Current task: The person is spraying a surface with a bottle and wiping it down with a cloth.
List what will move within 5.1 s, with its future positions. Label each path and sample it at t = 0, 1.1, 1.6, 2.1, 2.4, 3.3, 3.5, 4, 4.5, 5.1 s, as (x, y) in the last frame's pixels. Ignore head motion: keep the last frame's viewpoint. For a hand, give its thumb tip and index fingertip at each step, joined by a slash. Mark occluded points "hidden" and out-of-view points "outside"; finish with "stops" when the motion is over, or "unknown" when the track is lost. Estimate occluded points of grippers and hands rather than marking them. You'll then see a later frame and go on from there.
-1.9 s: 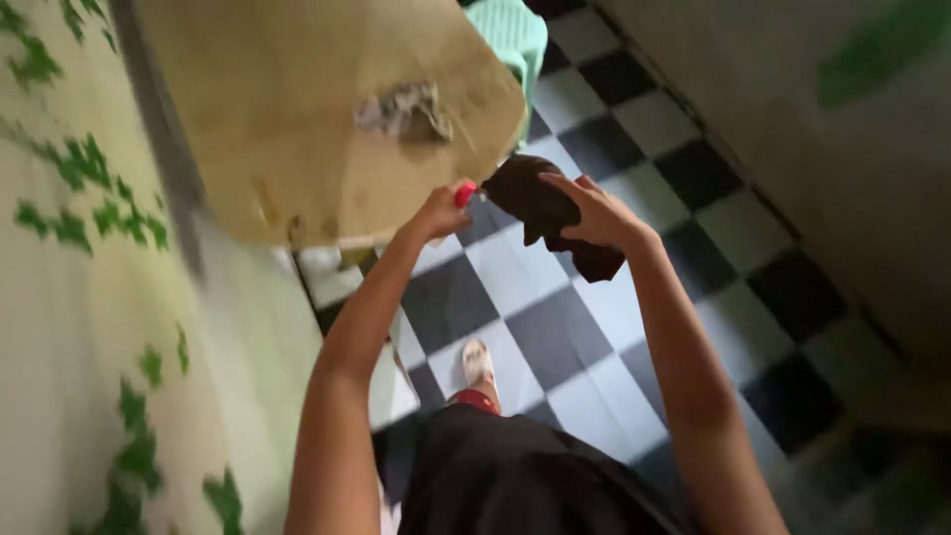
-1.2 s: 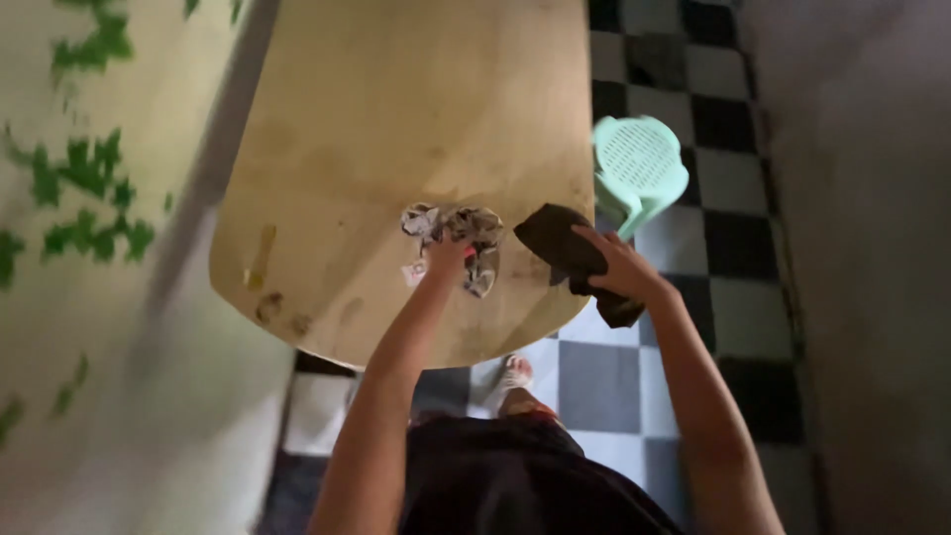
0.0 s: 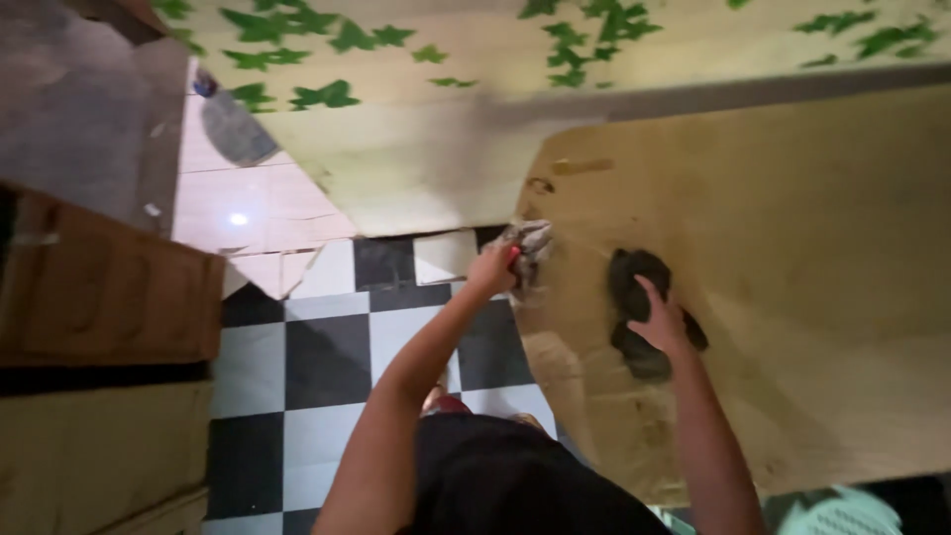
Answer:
small spray bottle with pink top: (513, 257) (548, 263) (525, 264) (541, 294) (551, 297) (135, 520) outside outside outside outside
grey-and-white patterned rag: (526, 253) (538, 242) (541, 247) (562, 291) (569, 292) (504, 356) stops
dark cloth: (648, 312) (639, 337) (634, 329) (635, 328) (627, 359) outside outside outside outside outside
left hand: (510, 272)/(516, 244) (561, 262)/(555, 245) (538, 277)/(533, 244) (558, 309)/(546, 276) (567, 313)/(555, 269) (157, 516)/(114, 506) outside outside outside outside
right hand: (626, 324)/(639, 273) (619, 368)/(626, 317) (617, 356)/(623, 307) (610, 346)/(619, 288) (613, 374)/(620, 329) (292, 534)/(227, 523) outside outside outside outside

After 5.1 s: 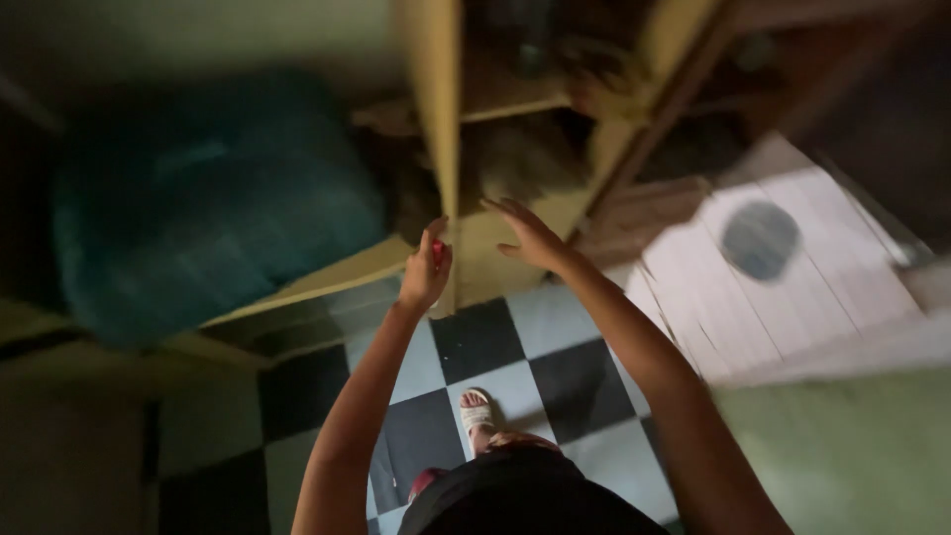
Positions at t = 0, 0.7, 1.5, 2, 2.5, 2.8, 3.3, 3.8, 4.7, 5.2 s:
small spray bottle with pink top: (438, 256) (700, 479) outside outside outside outside outside outside outside outside
left hand: (447, 247)/(440, 217) (715, 491)/(743, 466) outside outside outside outside outside outside outside outside
right hand: (497, 249)/(482, 200) outside/(820, 533) outside outside outside outside outside outside outside outside

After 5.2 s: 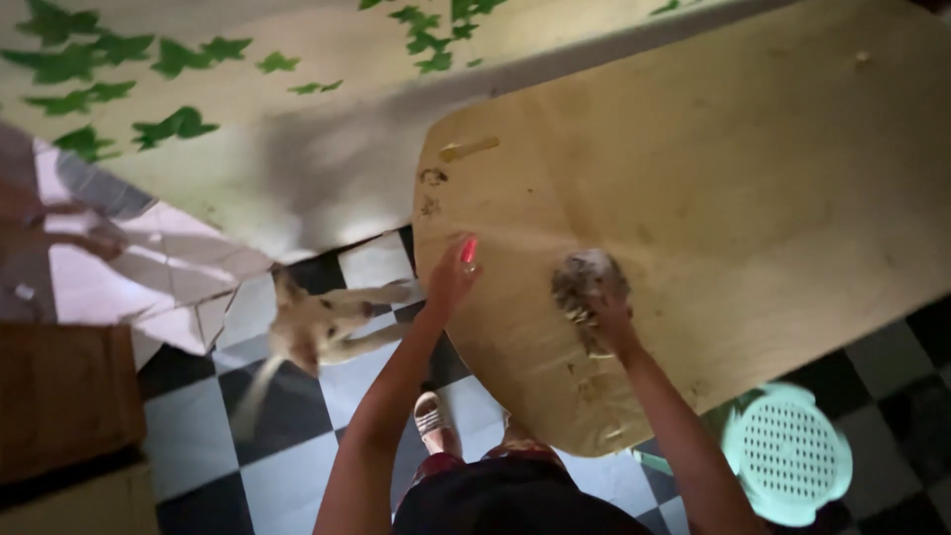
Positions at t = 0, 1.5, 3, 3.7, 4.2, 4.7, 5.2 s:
small spray bottle with pink top: (468, 254) (424, 222) (424, 196) (441, 195) (433, 204) (433, 201) (461, 237)
grey-and-white patterned rag: (590, 293) (510, 268) (474, 170) (591, 227) (508, 242) (599, 277) (509, 311)
left hand: (480, 265)/(469, 234) (436, 235)/(427, 202) (427, 204)/(430, 173) (440, 213)/(451, 177) (434, 214)/(442, 185) (436, 210)/(445, 184) (460, 248)/(478, 224)
right hand: (584, 320)/(581, 294) (503, 294)/(493, 273) (439, 196)/(446, 174) (575, 239)/(587, 220) (497, 262)/(506, 237) (585, 285)/(605, 273) (494, 339)/(506, 320)

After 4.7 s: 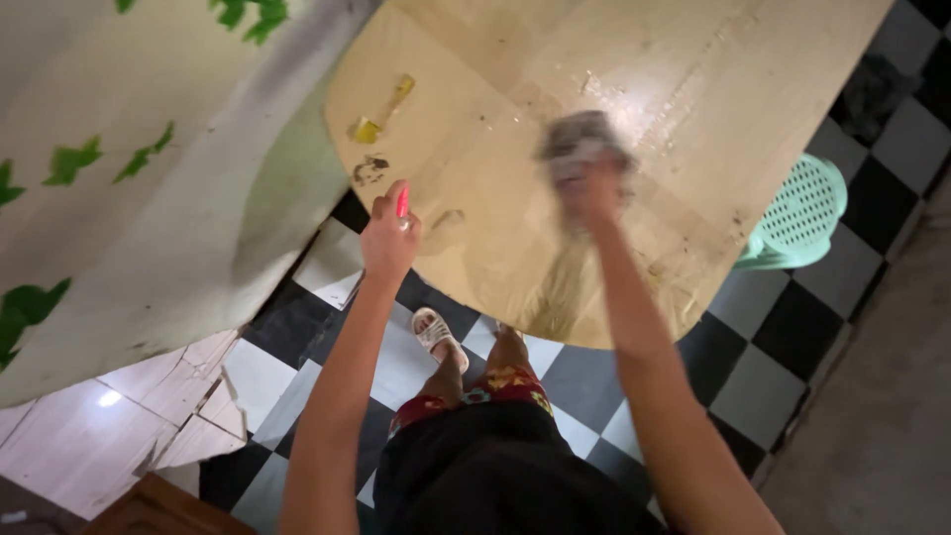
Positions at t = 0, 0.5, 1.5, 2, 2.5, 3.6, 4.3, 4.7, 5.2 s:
small spray bottle with pink top: (403, 207) (452, 222) (450, 211) (472, 218) (524, 224) (509, 192) (484, 135) (443, 90) (368, 60)
grey-and-white patterned rag: (585, 160) (528, 252) (562, 263) (518, 231) (663, 270) (623, 200) (538, 254) (559, 36) (433, 95)
left hand: (411, 213)/(404, 181) (457, 233)/(462, 198) (455, 217)/(458, 185) (474, 228)/(483, 195) (528, 234)/(540, 202) (516, 193)/(509, 165) (492, 146)/(480, 111) (448, 103)/(438, 66) (381, 68)/(352, 25)
right hand: (575, 177)/(588, 153) (530, 286)/(530, 261) (560, 295)/(551, 277) (505, 259)/(526, 219) (651, 306)/(673, 272) (630, 221)/(606, 205) (567, 283)/(552, 270) (562, 78)/(553, 49) (448, 124)/(441, 111)

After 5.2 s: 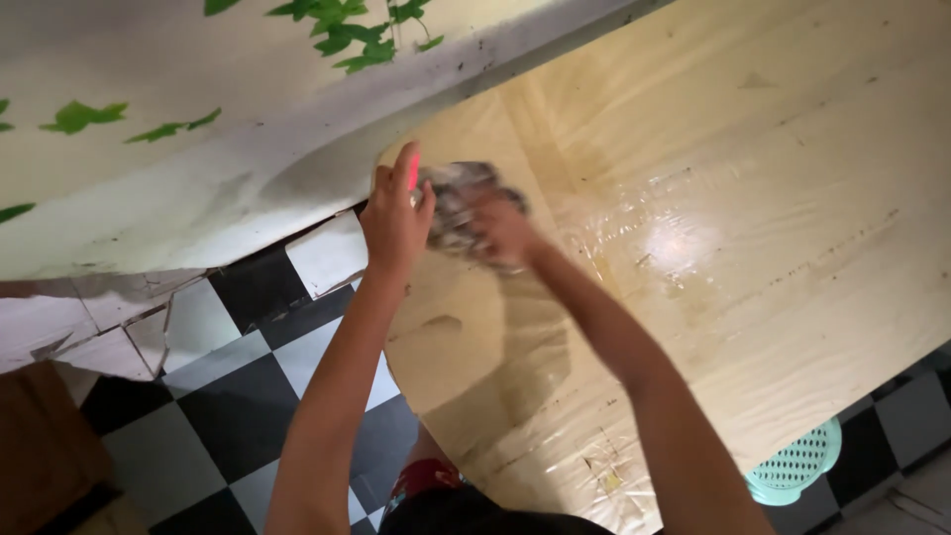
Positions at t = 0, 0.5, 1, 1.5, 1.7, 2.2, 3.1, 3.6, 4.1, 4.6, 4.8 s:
small spray bottle with pink top: (413, 177) (381, 164) (452, 199) (501, 202) (492, 193) (516, 225) (555, 322) (548, 367) (567, 412) (577, 460) (565, 470)
grey-and-white patterned rag: (473, 211) (455, 109) (697, 171) (585, 168) (501, 286) (639, 194) (613, 261) (713, 310) (617, 443) (614, 343) (561, 475)
left hand: (425, 185)/(412, 141) (397, 179)/(372, 128) (461, 209)/(460, 165) (509, 209)/(510, 170) (502, 203)/(503, 163) (523, 231)/(530, 193) (560, 329)/(570, 299) (551, 371)/(556, 343) (568, 420)/(575, 389) (584, 461)/(587, 438) (572, 471)/(575, 451)
right hand: (473, 244)/(472, 231) (443, 141)/(445, 112) (686, 201)/(698, 176) (541, 224)/(555, 185) (494, 323)/(482, 281) (611, 243)/(643, 204) (596, 309)/(604, 281) (669, 335)/(669, 324) (628, 472)/(618, 441) (613, 383)/(619, 354) (566, 488)/(553, 472)

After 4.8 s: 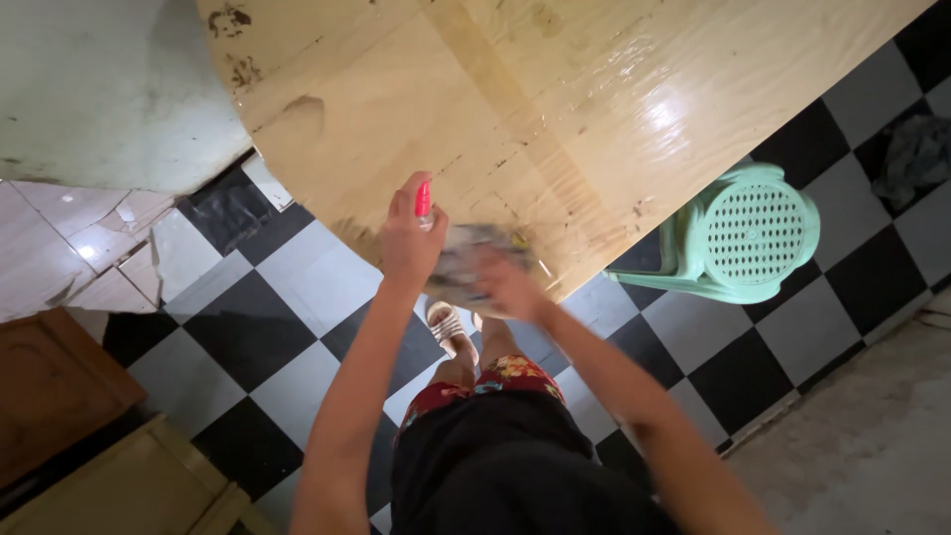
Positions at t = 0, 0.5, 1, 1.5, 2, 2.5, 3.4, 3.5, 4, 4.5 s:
small spray bottle with pink top: (423, 204) (431, 253) (525, 261) (487, 192) (594, 149) (558, 103) (525, 37) (529, 35) (518, 39) (464, 30)
grey-and-white patterned rag: (478, 267) (491, 189) (678, 171) (512, 289) (757, 53) (579, 210) (547, 107) (570, 175) (574, 121) outside
left hand: (436, 209)/(424, 175) (444, 256)/(437, 224) (529, 269)/(532, 241) (498, 193)/(486, 158) (601, 161)/(596, 122) (569, 112)/(558, 72) (535, 43)/outside (540, 42)/outside (530, 42)/(511, 7) (477, 35)/outside
right hand: (487, 281)/(468, 263) (495, 220)/(491, 193) (665, 210)/(675, 167) (519, 316)/(507, 304) (741, 93)/(742, 49) (588, 227)/(575, 205) (536, 140)/(518, 105) (580, 205)/(558, 180) (582, 146)/(549, 124) outside

